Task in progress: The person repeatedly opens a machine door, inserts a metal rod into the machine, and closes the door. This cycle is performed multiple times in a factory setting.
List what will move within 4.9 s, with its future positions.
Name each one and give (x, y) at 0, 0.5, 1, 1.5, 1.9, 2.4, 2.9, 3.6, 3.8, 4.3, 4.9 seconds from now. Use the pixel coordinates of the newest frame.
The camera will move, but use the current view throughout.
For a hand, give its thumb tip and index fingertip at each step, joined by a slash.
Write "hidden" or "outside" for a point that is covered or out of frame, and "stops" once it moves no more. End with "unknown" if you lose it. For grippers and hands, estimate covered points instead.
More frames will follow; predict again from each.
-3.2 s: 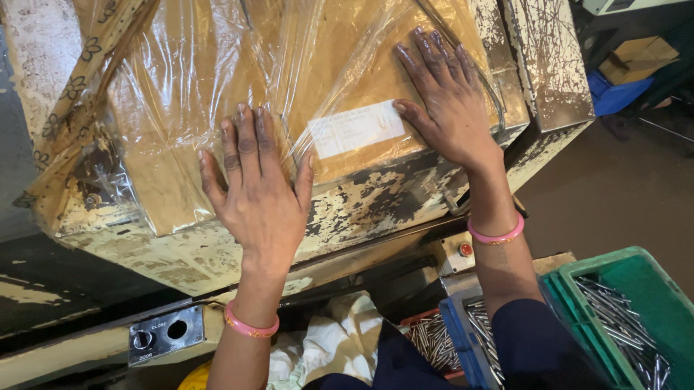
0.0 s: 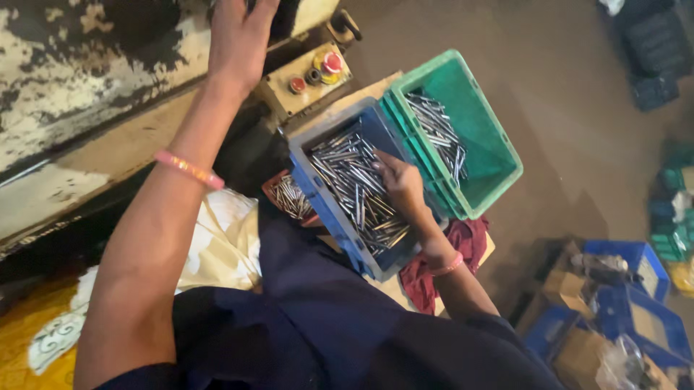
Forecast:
short steel rod: (376, 159) (297, 112) outside outside outside outside hidden hidden hidden hidden outside
right hand: (379, 167)/(378, 155) (302, 119)/(295, 111) outside outside outside outside outside outside outside outside outside

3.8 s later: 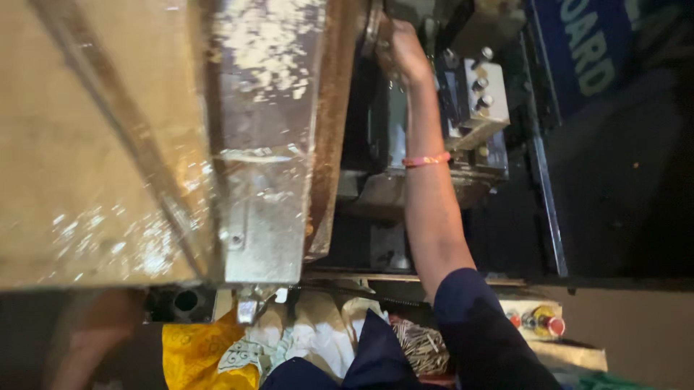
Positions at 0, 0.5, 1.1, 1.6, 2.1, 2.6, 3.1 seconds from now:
sliding machine door with plastic-wrapped cardboard cover: (119, 163) (119, 163) (119, 163) (100, 164) (248, 246) (381, 257) (432, 244)
black rotary selector knob: (146, 301) (138, 300) (143, 296) (160, 388) stops
left hand: (146, 292)/(141, 297) (136, 294)/(145, 313) (156, 301)/(128, 299) (269, 310)/(238, 282) (263, 305)/(212, 281) (429, 344)/(412, 302) (545, 360)/(522, 301)
right hand: (384, 14)/(374, 29) outside/(359, 10) outside/(366, 25) (368, 114)/(382, 110) (504, 302)/(502, 299) (495, 324)/(507, 318) outside

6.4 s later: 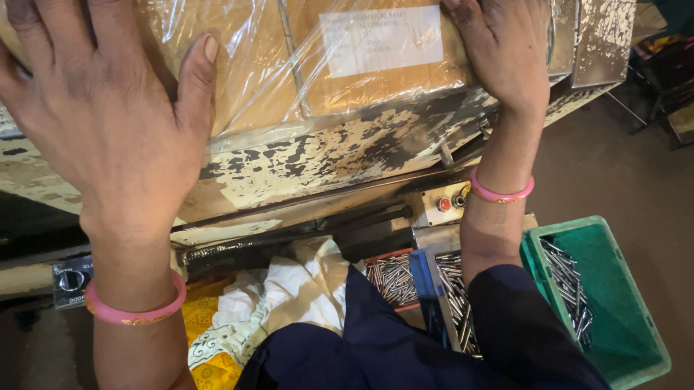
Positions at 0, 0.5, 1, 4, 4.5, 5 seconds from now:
sliding machine door with plastic-wrapped cardboard cover: (282, 97) (282, 97) (282, 97) (282, 97) (282, 97) (316, 125)
left hand: (189, 79)/outside (188, 81)/outside (184, 83)/outside (391, 87)/(387, 59) (412, 193)/(412, 161) (466, 166)/(457, 141)

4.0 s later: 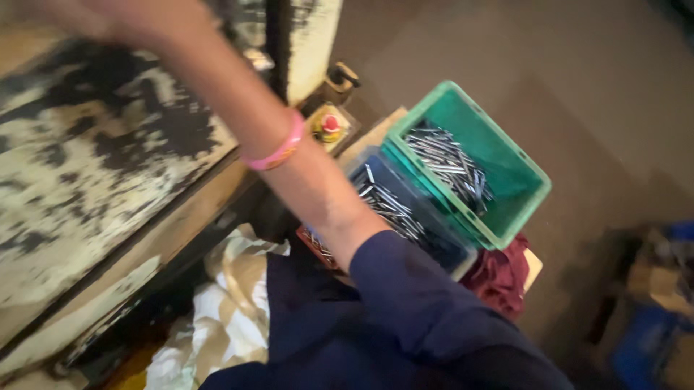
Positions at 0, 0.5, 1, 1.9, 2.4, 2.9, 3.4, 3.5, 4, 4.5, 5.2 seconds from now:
sliding machine door with plastic-wrapped cardboard cover: (92, 152) (92, 152) (135, 125) (134, 116) (25, 198) outside outside outside outside outside outside
short steel rod: hidden hidden hidden (361, 200) (353, 193) (363, 148) (93, 122) (22, 99) outside outside outside
left hand: (82, 48)/(43, 11) (175, 171)/(134, 137) (276, 93)/(252, 69) (255, 80)/(245, 87) (35, 250)/(40, 258) outside outside outside outside/(13, 329) outside/(16, 338) (14, 346)/(27, 336)

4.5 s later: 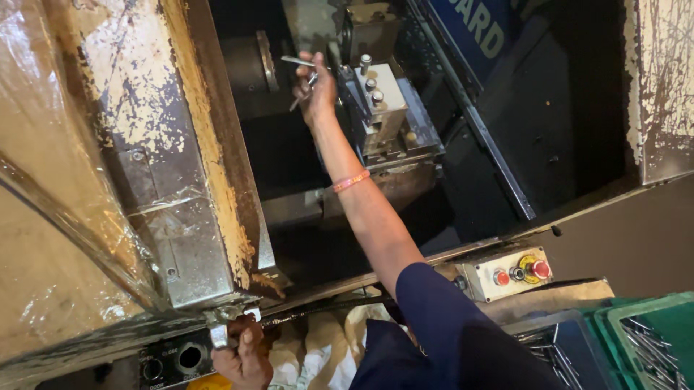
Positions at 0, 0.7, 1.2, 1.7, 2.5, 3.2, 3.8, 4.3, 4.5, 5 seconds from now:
sliding machine door with plastic-wrapped cardboard cover: (98, 217) (113, 222) (96, 251) (96, 251) (96, 251) (96, 251) (106, 221) (245, 276) (277, 260) (361, 220)
short steel rod: (298, 62) (285, 61) hidden hidden (280, 55) (278, 53) hidden hidden hidden hidden
left hand: (244, 332)/(249, 328) (247, 334)/(251, 328) (156, 356)/(151, 353) (156, 364)/(155, 372) (156, 364)/(161, 374) (165, 349)/(137, 346) (250, 328)/(191, 325) (270, 333)/(206, 327) (334, 324)/(277, 304) (504, 305)/(455, 261)
right hand: (320, 41)/(300, 41) (284, 45)/(270, 52) (289, 37)/(286, 51) (297, 44)/(304, 60) (276, 47)/(273, 58) (261, 30)/(269, 58) (316, 181)/(322, 174) (511, 282)/(512, 274) (507, 279)/(512, 270) (576, 295)/(579, 291)

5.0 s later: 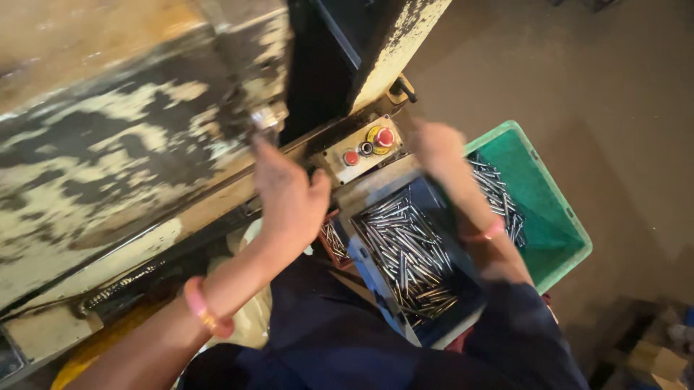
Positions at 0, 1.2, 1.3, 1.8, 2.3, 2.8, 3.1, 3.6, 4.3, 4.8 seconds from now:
sliding machine door with plastic-wrapped cardboard cover: (119, 119) outside stops
left hand: (322, 171)/(260, 139) outside outside outside outside outside outside outside outside outside

